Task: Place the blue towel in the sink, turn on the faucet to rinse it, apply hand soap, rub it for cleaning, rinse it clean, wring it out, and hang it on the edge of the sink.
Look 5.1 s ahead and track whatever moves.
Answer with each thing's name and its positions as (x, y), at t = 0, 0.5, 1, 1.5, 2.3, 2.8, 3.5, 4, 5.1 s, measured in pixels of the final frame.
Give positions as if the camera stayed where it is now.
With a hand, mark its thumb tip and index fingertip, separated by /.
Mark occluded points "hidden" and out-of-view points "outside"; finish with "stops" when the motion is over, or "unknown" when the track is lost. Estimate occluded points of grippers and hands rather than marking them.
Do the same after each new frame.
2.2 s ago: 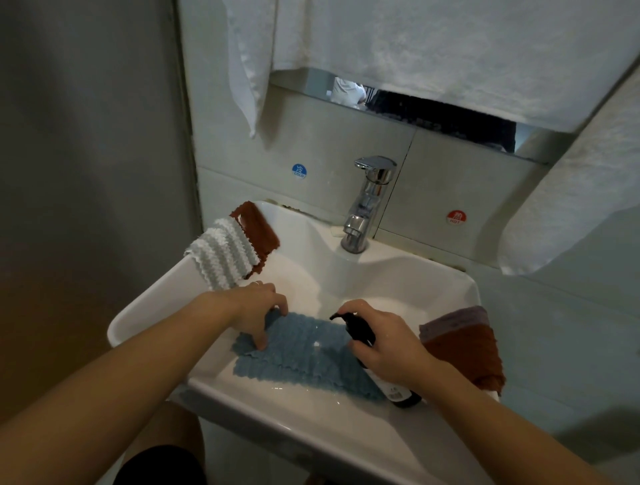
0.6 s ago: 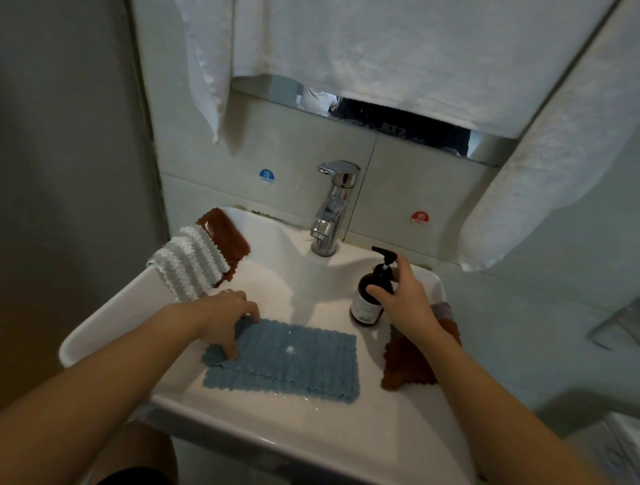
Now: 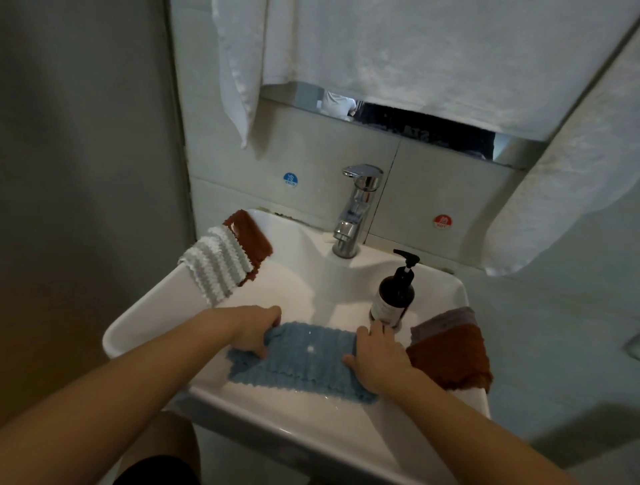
blue towel: (305, 360) (322, 317) (335, 293) (321, 297) (319, 300) (333, 295) (328, 298) (328, 307) (334, 309)
left hand: (267, 357)/(276, 329) (316, 266)/(323, 290) (330, 245)/(344, 270) (310, 243)/(317, 266) (309, 237)/(320, 263) (331, 251)/(345, 273) (323, 260)/(338, 278) (323, 249)/(332, 276) (334, 258)/(345, 276)
right hand: (345, 352)/(360, 337) (335, 289)/(325, 296) (365, 254)/(350, 257) (328, 284)/(318, 291) (330, 270)/(320, 286) (351, 248)/(336, 260) (346, 245)/(330, 258) (343, 269)/(333, 285) (350, 263)/(340, 273)

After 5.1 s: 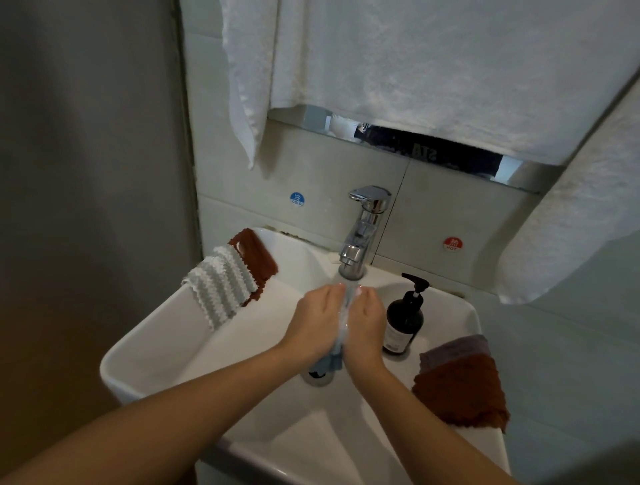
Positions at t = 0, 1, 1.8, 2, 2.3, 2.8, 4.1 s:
blue towel: (339, 335) (321, 329) (323, 317) (325, 319) (334, 314) (324, 327) (326, 336)
left hand: (340, 283)/(351, 302) (318, 279)/(326, 301) (314, 288)/(311, 295) (322, 274)/(334, 292) (327, 277)/(331, 289) (318, 267)/(329, 291) (331, 279)/(334, 291)
right hand: (356, 287)/(346, 298) (338, 292)/(326, 303) (359, 298)/(352, 302) (337, 284)/(327, 292) (347, 272)/(334, 281) (335, 294)/(325, 304) (341, 304)/(334, 310)

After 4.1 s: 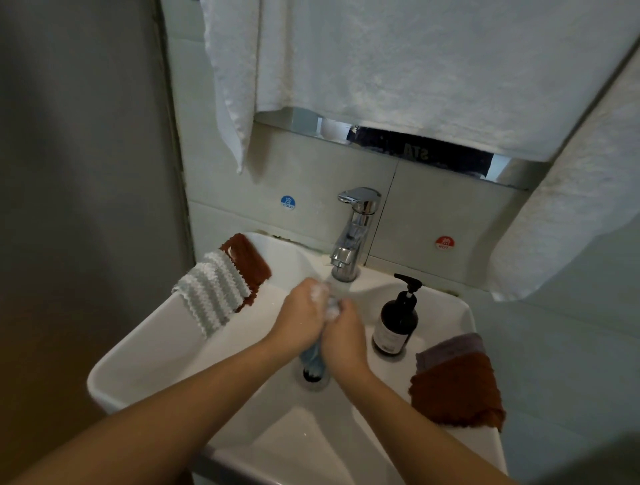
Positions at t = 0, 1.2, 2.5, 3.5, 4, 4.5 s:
blue towel: (320, 340) (319, 310) (320, 319) (315, 335) (326, 352) (321, 354)
left hand: (323, 282)/(327, 294) (311, 314)/(309, 301) (315, 285)/(319, 297) (315, 280)/(314, 301) (318, 231)/(356, 204) (323, 225)/(358, 196)
right hand: (334, 306)/(328, 313) (347, 292)/(340, 291) (336, 289)/(325, 302) (325, 298)/(320, 319) (338, 290)/(328, 304) (338, 292)/(326, 305)

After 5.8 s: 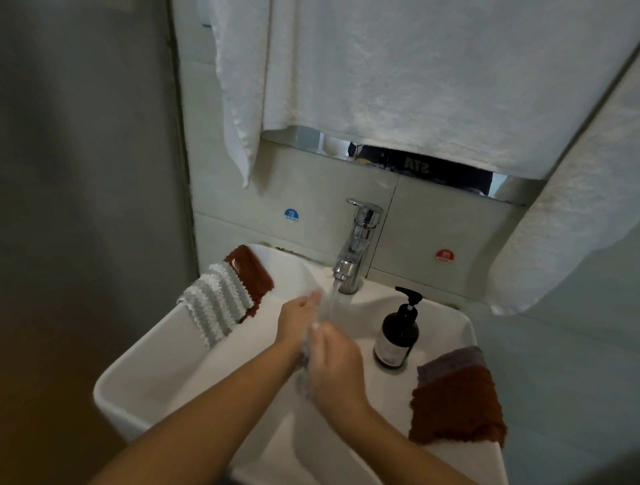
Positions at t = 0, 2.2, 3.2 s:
blue towel: (306, 352) (338, 331) (316, 334)
left hand: (316, 290)/(325, 312) (334, 302)/(344, 320) (319, 284)/(328, 304)
right hand: (317, 321)/(307, 348) (343, 307)/(332, 309) (336, 307)/(318, 320)

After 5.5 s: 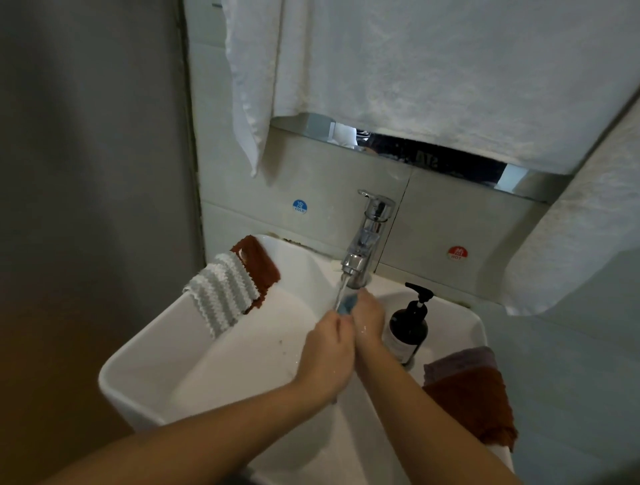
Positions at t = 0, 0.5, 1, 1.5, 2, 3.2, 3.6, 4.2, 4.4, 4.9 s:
blue towel: hidden (329, 335) (331, 333) (323, 337) (314, 319) (346, 330) (328, 340) (350, 345) (329, 356) (350, 318)

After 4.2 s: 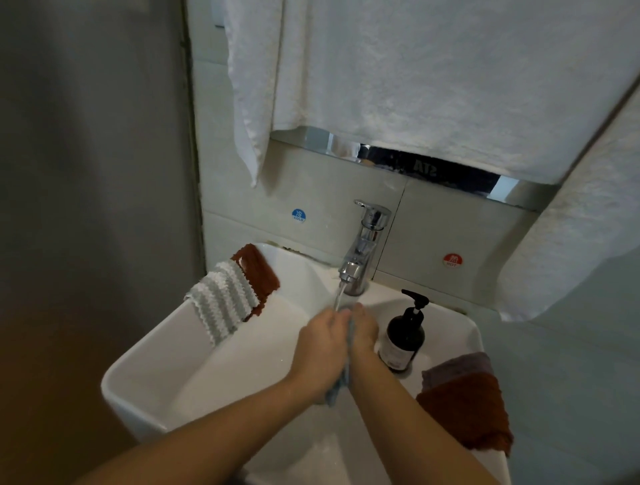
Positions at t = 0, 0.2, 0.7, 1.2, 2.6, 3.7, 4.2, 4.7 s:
blue towel: (348, 352) (327, 363) (348, 325) (340, 321) (347, 312) (321, 352) (326, 342) (337, 328)
left hand: (344, 306)/(350, 327) (326, 295)/(336, 317) (347, 312)/(348, 316) (329, 309)/(330, 320) (340, 309)/(349, 324) (311, 312)/(319, 299) (313, 315)/(317, 316) (327, 305)/(333, 310)
right hand: (347, 303)/(341, 306) (327, 310)/(319, 321) (354, 312)/(341, 319) (346, 316)/(338, 320) (363, 295)/(350, 303) (337, 315)/(328, 316) (364, 322)/(351, 336) (338, 310)/(331, 319)

